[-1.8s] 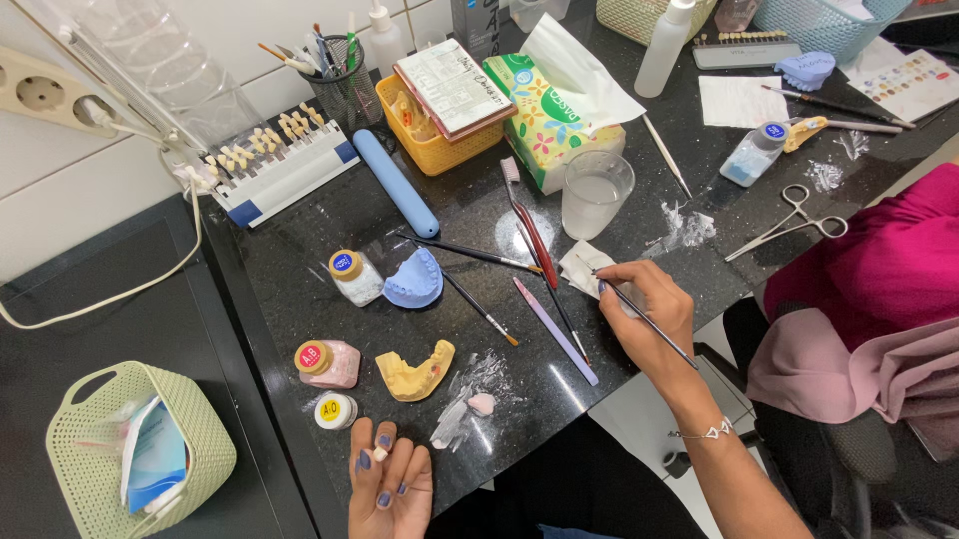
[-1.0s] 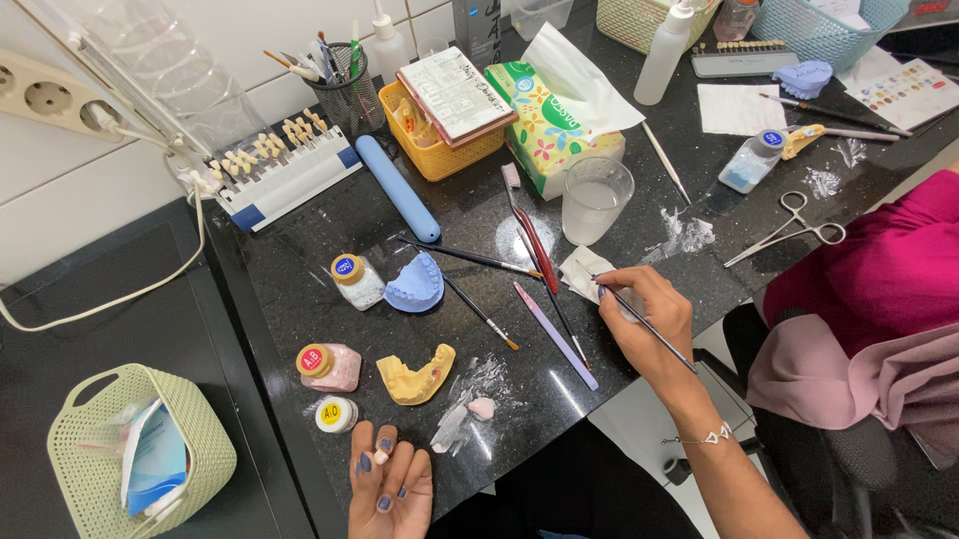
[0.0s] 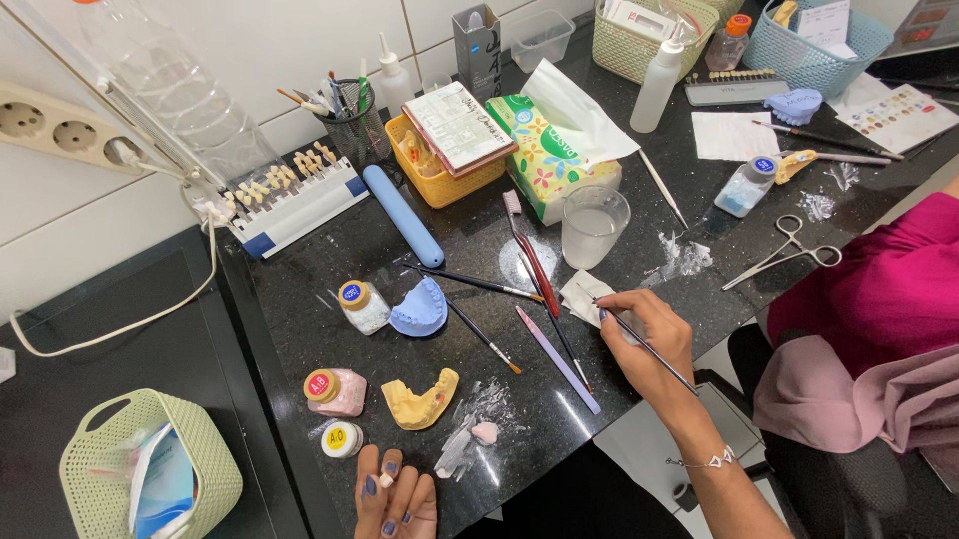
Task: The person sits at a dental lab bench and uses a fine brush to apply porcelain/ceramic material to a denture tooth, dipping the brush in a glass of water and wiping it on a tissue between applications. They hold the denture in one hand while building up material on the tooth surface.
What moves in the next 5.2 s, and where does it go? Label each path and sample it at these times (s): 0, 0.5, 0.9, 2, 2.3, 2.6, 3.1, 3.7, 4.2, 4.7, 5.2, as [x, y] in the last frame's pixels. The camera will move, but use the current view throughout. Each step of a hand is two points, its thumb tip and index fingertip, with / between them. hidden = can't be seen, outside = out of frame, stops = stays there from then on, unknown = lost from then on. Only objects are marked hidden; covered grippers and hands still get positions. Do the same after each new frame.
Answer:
fine brush with dark handle: [644, 344] [645, 344] [645, 343] [653, 340] [656, 344] [655, 342] [667, 337] [667, 336] [668, 335] [674, 333] [677, 327]
right hand: [606, 316]/[607, 305] [604, 316]/[606, 304] [606, 316]/[607, 302] [620, 310]/[616, 296] [619, 310]/[612, 294] [619, 307]/[611, 291] [620, 309]/[609, 292] [618, 309]/[608, 294] [621, 311]/[611, 294] [628, 306]/[617, 291] [635, 307]/[635, 294]

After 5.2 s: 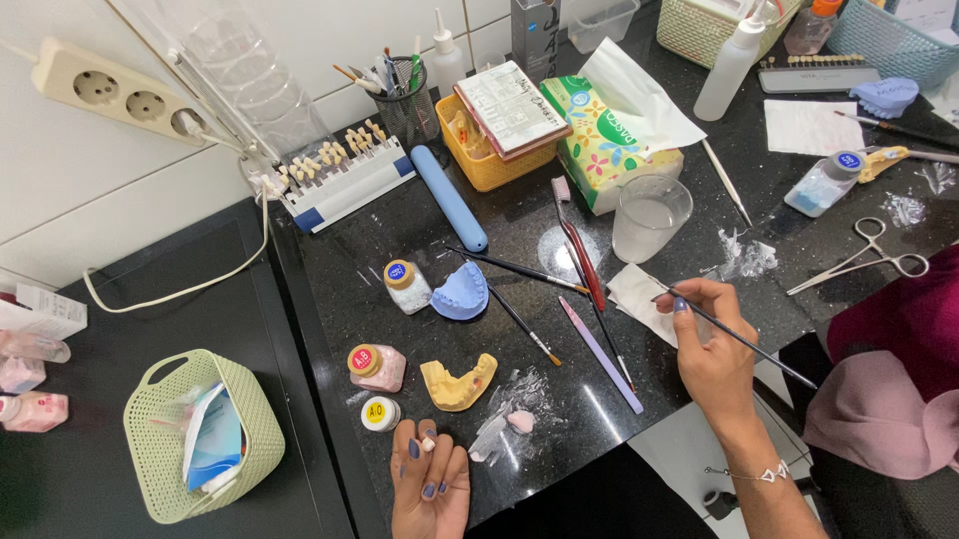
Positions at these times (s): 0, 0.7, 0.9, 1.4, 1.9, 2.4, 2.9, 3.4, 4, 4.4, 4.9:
fine brush with dark handle: [727, 329] [785, 249] [731, 213] [767, 263] [753, 315] [735, 311] [727, 318] [712, 316] [703, 316] stops
right hand: [682, 306]/[683, 292] [728, 229]/[721, 211] [697, 206]/[693, 204] [725, 247]/[729, 232] [753, 307]/[734, 312] [729, 298]/[715, 298] [720, 313]/[708, 309] [703, 312]/[689, 299] [695, 313]/[679, 303] stops

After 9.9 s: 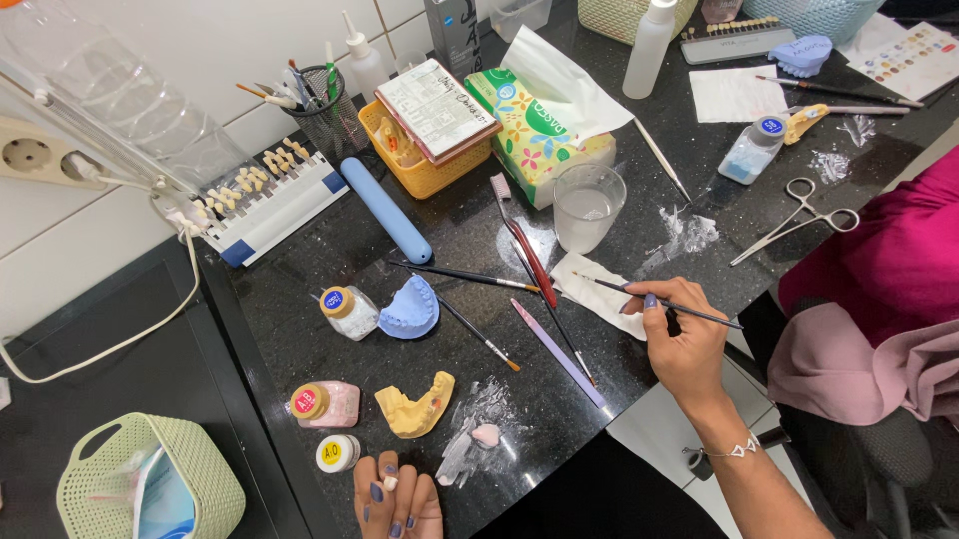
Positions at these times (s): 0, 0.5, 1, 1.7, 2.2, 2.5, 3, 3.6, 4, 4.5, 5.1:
fine brush with dark handle: [658, 299] [657, 299] [657, 301] [658, 300] [663, 303] [723, 296] [663, 221] [679, 276] [664, 276] [656, 275] [654, 274]
small denture tooth: [390, 482] [390, 481] [389, 482] [393, 481] [391, 472] [420, 453] [446, 421] [437, 429] [433, 430] stops
left hand: [377, 479]/[373, 497] [377, 476]/[374, 494] [375, 476]/[374, 493] [378, 475]/[376, 492] [380, 473]/[376, 493] [411, 456]/[389, 496] [450, 432]/[429, 487] [441, 443]/[424, 483] [437, 445]/[420, 479] stops
right hand: [648, 300]/[635, 290] [647, 299]/[634, 290] [647, 299]/[634, 290] [648, 298]/[633, 291] [654, 301]/[641, 292] [727, 293]/[715, 273] [637, 204]/[633, 212] [677, 271]/[655, 265] [662, 271]/[640, 271] [656, 270]/[631, 273] [651, 270]/[627, 274]

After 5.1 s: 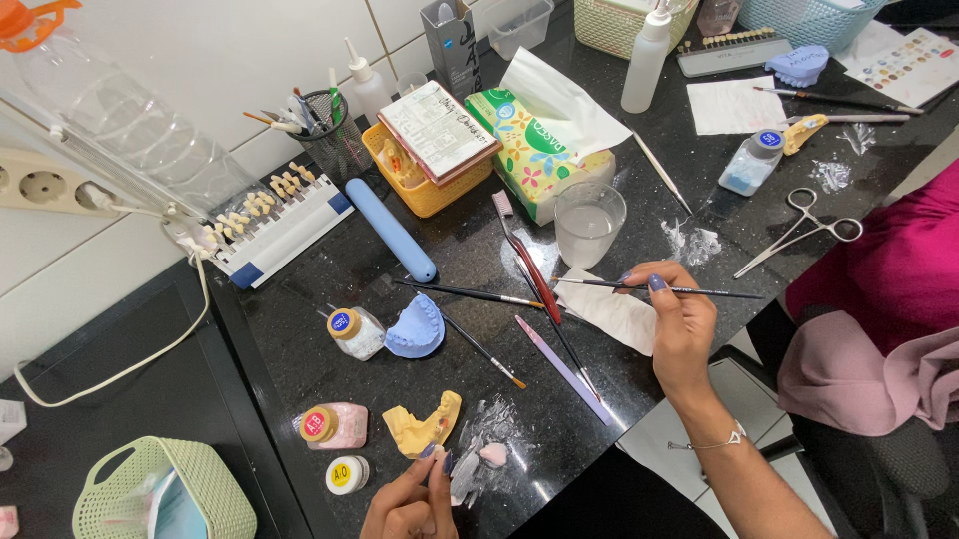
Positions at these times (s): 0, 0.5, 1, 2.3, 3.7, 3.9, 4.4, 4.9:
fine brush with dark handle: [658, 287] [657, 288] [654, 288] [562, 408] [557, 447] [558, 447] [560, 445] [568, 410]
left hand: [443, 465]/[426, 498] [433, 467]/[415, 501] [429, 464]/[412, 494] [437, 462]/[418, 491] [432, 452]/[411, 485] [431, 447]/[412, 481] [430, 453]/[412, 482] [445, 463]/[426, 503]
right hand: [654, 283]/[631, 287] [652, 282]/[627, 288] [649, 281]/[624, 290] [532, 407]/[523, 384] [504, 435]/[517, 423] [504, 435]/[517, 423] [504, 421]/[519, 421] [522, 380]/[531, 367]

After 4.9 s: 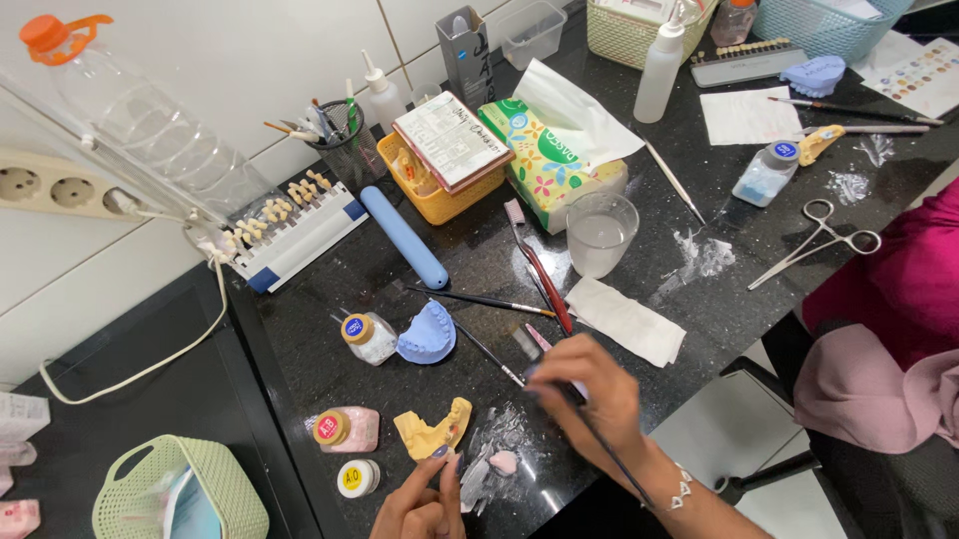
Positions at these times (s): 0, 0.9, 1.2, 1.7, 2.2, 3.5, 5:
fine brush with dark handle: [578, 419] [752, 279] [690, 295] [726, 308] [741, 335] [696, 335] [697, 342]
small denture tooth: [451, 451] [463, 444] stops
left hand: [454, 469]/[435, 508] [470, 457]/[448, 513] [469, 456]/[446, 518] [467, 459]/[447, 523] [483, 450]/[460, 516] [465, 458]/[448, 521] [472, 453]/[451, 519]
right hand: [533, 387]/[542, 375] [681, 268]/[681, 249] [645, 303]/[642, 285] [661, 301]/[647, 289] [691, 309]/[676, 292] [674, 311]/[655, 307] [652, 318]/[638, 317]

